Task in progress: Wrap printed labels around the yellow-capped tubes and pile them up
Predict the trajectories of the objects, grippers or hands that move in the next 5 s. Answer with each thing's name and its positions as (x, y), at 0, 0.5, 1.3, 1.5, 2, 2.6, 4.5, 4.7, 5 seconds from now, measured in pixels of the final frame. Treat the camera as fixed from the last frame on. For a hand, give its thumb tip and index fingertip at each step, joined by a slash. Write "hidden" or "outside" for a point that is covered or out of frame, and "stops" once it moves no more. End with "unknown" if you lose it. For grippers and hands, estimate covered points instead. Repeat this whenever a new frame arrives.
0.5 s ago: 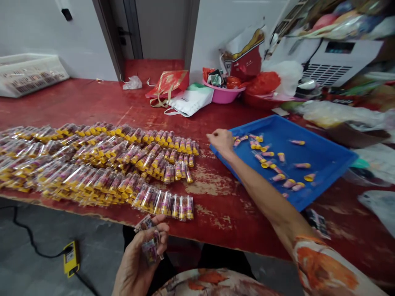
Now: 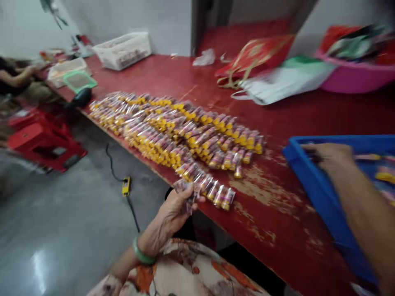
yellow-capped pink tube: hidden (266, 195) (207, 205) (214, 206) (214, 201) (218, 209) hidden hidden (204, 231)
stack of printed label sleeves: (187, 194) (180, 192) (169, 195) (168, 195) (173, 198) (170, 194) (148, 206) (145, 205) (154, 204)
left hand: (195, 186)/(195, 186) (192, 187)/(191, 191) (186, 193)/(182, 199) (185, 192)/(181, 199) (190, 197)/(188, 203) (189, 197)/(185, 200) (163, 204)/(162, 202) (164, 204)/(163, 205) (172, 201)/(166, 205)

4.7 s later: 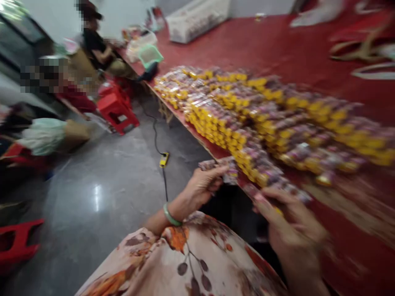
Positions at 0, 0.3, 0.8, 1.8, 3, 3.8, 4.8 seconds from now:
yellow-capped pink tube: hidden (286, 208) (295, 213) (281, 205) (294, 204) (302, 215) (297, 218)
stack of printed label sleeves: (209, 165) (217, 168) (228, 172) (236, 184) (250, 194) (256, 199) (253, 207)
left hand: (233, 169)/(225, 172) (241, 171)/(228, 173) (251, 173)/(237, 178) (261, 186)/(247, 191) (282, 205)/(275, 210) (292, 212)/(289, 218) (290, 225)/(287, 221)

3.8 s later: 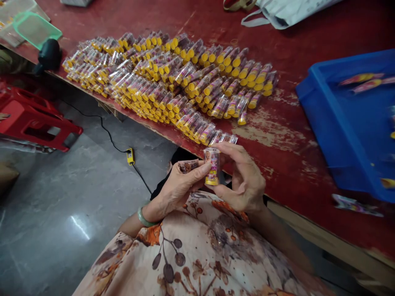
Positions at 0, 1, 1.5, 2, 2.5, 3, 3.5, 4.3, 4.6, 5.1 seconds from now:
yellow-capped pink tube: (212, 166) (212, 168) (210, 167) (210, 165) (208, 165) (224, 150) (223, 141) (230, 145) stops
yellow-capped pink tube: hidden hidden hidden hidden hidden hidden hidden outside (348, 160) (247, 146)
stack of printed label sleeves: (188, 166) (191, 173) (189, 171) (190, 170) (190, 167) (187, 155) (184, 151) (205, 151) (219, 141) (205, 149)
left hand: (212, 164)/(215, 169) (215, 175)/(216, 170) (214, 172)/(214, 170) (215, 170)/(214, 168) (212, 167)/(213, 167) (204, 154)/(207, 157) (195, 161)/(199, 148) (224, 153)/(221, 150) (247, 143)/(237, 140) (223, 148)/(223, 153)
right hand: (217, 182)/(220, 149) (216, 186)/(217, 157) (216, 181)/(215, 156) (219, 177)/(220, 167) (218, 178)/(219, 161) (225, 138)/(229, 135) (215, 125)/(220, 122) outside (357, 151)/(357, 139) (237, 153)/(239, 144)

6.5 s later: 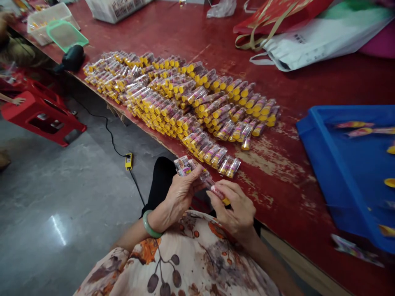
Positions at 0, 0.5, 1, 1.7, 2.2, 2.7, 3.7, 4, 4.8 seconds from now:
yellow-capped pink tube: (217, 192) (222, 192) (221, 197) (230, 195) (227, 196) (220, 202) (221, 187) (226, 188) (228, 191)
stack of printed label sleeves: (183, 166) (186, 168) (188, 169) (185, 168) (186, 169) (184, 177) (203, 178) (208, 184) (210, 188)
left hand: (202, 167)/(200, 166) (203, 168)/(202, 167) (209, 174)/(205, 171) (205, 170)/(203, 170) (208, 171)/(207, 171) (206, 179)/(205, 173) (224, 193)/(221, 182) (232, 203)/(227, 191) (234, 201)/(229, 194)
right hand: (213, 192)/(214, 188) (217, 194)/(219, 187) (217, 199)/(221, 193) (227, 197)/(232, 193) (225, 200)/(235, 195) unknown

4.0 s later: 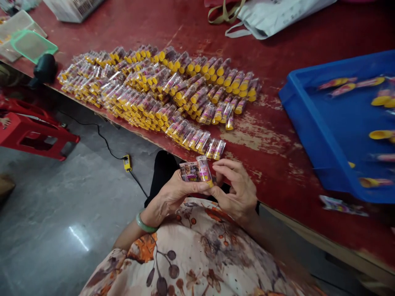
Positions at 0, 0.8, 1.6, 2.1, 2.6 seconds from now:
right hand: (211, 183)/(214, 169) (218, 187)/(212, 177) stops

